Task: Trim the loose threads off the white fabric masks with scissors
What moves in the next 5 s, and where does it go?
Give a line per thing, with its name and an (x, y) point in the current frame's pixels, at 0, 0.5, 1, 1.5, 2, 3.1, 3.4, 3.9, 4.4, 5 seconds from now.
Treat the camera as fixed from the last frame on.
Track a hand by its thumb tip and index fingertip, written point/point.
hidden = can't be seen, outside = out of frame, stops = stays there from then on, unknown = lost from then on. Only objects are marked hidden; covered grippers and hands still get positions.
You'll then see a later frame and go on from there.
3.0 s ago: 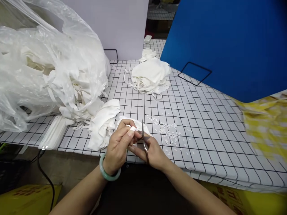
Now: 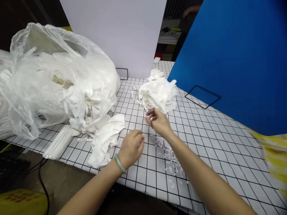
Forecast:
metal scissors with copper handles: (150, 118) (144, 117) (154, 129) (148, 132) (156, 164) (161, 172) (166, 174) (193, 176) (172, 124) (149, 111)
white fabric mask: (107, 137) (121, 127) (136, 146) (132, 154) (116, 156) (122, 155) (126, 155) (130, 157) (130, 149) (128, 139)
left hand: (143, 136)/(147, 135) (118, 131)/(121, 122) (145, 151)/(141, 152) (137, 151)/(143, 159) (142, 157)/(147, 171) (153, 166)/(158, 177) (161, 167)/(165, 179) (176, 168)/(176, 181) (108, 146)/(112, 147) (128, 152)/(128, 155)
right hand: (147, 115)/(149, 112) (133, 126)/(136, 123) (140, 142)/(143, 136) (133, 146)/(136, 141) (145, 176)/(158, 175) (148, 182)/(168, 187) (155, 181)/(173, 191) (167, 179)/(171, 163) (149, 132)/(157, 128) (136, 118)/(142, 113)

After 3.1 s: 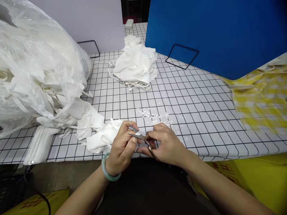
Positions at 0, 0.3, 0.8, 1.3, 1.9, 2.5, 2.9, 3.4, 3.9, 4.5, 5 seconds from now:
metal scissors with copper handles: (146, 139) (152, 139) (175, 132) (145, 87) (119, 81) (126, 108) (121, 128) (133, 139) (133, 138) (151, 139) (151, 137)
white fabric mask: (104, 137) (110, 135) (114, 136) (115, 128) (112, 118) (120, 129) (114, 156) (105, 139) (105, 138) (113, 136) (118, 147)
left hand: (135, 136)/(143, 144) (144, 135)/(150, 143) (157, 130)/(161, 141) (91, 134)/(96, 134) (112, 132)/(114, 135) (105, 141)/(112, 147) (104, 130)/(114, 138) (117, 135)/(121, 145) (120, 137)/(124, 146) (143, 133)/(145, 143) (113, 141)/(113, 136)
right hand: (135, 151)/(155, 149) (142, 148)/(161, 150) (153, 143)/(156, 129) (125, 105)/(133, 98) (108, 95)/(113, 87) (114, 124)/(119, 117) (109, 142)/(117, 137) (122, 153)/(137, 147) (122, 152)/(135, 147) (140, 145)/(156, 150) (137, 150)/(140, 133)

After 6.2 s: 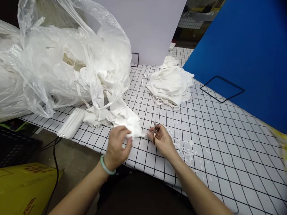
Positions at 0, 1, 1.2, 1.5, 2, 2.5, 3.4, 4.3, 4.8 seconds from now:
metal scissors with copper handles: (156, 129) (164, 133) (170, 144) (166, 132) (167, 136) (171, 158) (171, 159) (201, 163) (185, 155)
white fabric mask: (128, 120) (134, 123) (133, 122) (133, 122) (134, 120) (140, 117) (142, 118) (148, 124) (145, 135)
left hand: (131, 137)/(132, 133) (150, 151)/(148, 148) (148, 137)/(152, 141) (153, 143)/(156, 149) (157, 145)/(162, 154) (161, 145)/(166, 155) (164, 150)/(170, 160) (184, 156)/(187, 166) (124, 112)/(127, 114)
right hand: (145, 132)/(152, 130) (148, 144)/(155, 140) (155, 145)/(161, 144) (150, 138)/(157, 134) (150, 147)/(155, 142) (162, 169)/(174, 170) (162, 166)/(178, 173) (181, 169)/(180, 158) (166, 158)/(172, 153)

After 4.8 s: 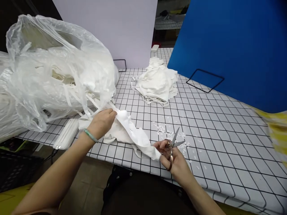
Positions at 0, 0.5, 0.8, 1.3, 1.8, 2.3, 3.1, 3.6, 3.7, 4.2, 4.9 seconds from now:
metal scissors with copper handles: (172, 146) (159, 129) (157, 133) (159, 153) (160, 155) (162, 156) (145, 150) (187, 48) (162, 96) (144, 146) (149, 135)
white fabric mask: (135, 134) (132, 129) (127, 126) (127, 129) (129, 130) (129, 130) (134, 139) (159, 66) (158, 79) stops
white fabric mask: hidden hidden hidden hidden hidden hidden (119, 123) (119, 123) (119, 123) (112, 128) (112, 133)
left hand: (113, 115)/(117, 117) (142, 145)/(147, 150) (148, 144)/(151, 150) (148, 144)/(152, 154) (152, 149)/(156, 159) (155, 150)/(161, 158) (131, 148)/(134, 139) (144, 80)/(149, 69) (126, 97)/(131, 92) (105, 128)/(110, 127) (142, 162)/(152, 159)
right hand: (156, 152)/(161, 147) (142, 132)/(147, 130) (141, 140)/(146, 137) (149, 164)/(160, 160) (150, 166)/(167, 167) (152, 164)/(171, 169) (144, 155)/(146, 149) (170, 65)/(176, 59) (155, 89)/(160, 87) (141, 152)/(143, 149) (137, 140)/(144, 138)

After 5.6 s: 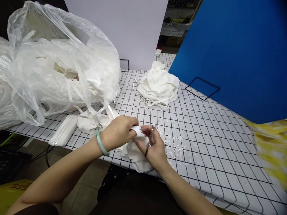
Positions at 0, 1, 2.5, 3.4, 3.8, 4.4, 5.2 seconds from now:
metal scissors with copper handles: (151, 137) (146, 125) (164, 153) (169, 156) (178, 162) (190, 156) (182, 69)
white fabric mask: (137, 149) (149, 152) (170, 127) (180, 125) (196, 131) (152, 154) (131, 125)
left hand: (130, 126)/(134, 129) (145, 135)/(150, 146) (158, 145)/(164, 158) (165, 149)/(170, 161) (179, 151)/(178, 163) (152, 142)/(155, 149) (123, 120)/(127, 119)
right hand: (139, 140)/(144, 133) (135, 139)/(139, 139) (154, 163)/(171, 165) (159, 162)/(174, 170) (169, 163)/(182, 175) (166, 157)/(170, 157) (141, 87)/(154, 82)

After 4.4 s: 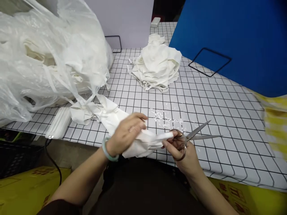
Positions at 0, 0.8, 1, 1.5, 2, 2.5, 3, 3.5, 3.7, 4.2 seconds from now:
metal scissors with copper handles: (187, 139) hidden hidden (140, 72) (149, 99) (145, 130) (157, 140) (158, 140) (158, 140) (162, 142)
white fabric mask: (141, 142) (114, 109) (126, 102) (128, 129) (126, 131) (122, 140) (122, 124) (125, 120) (125, 120) (127, 119)
left hand: (145, 128)/(149, 135) (111, 108)/(118, 106) (118, 116)/(122, 120) (107, 130)/(118, 135) (122, 131)/(130, 140) (119, 122)/(129, 132) (147, 133)/(151, 146) (150, 135)/(153, 147) (151, 136)/(154, 147) (157, 135)/(160, 146)
right hand: (162, 142)/(166, 141) (110, 53)/(132, 43) (141, 25)/(166, 11) (123, 92)/(130, 85) (125, 114)/(129, 111) (130, 140)/(139, 136) (148, 153)/(163, 151) (148, 152)/(165, 152) (148, 152)/(167, 152) (153, 151)/(169, 155)

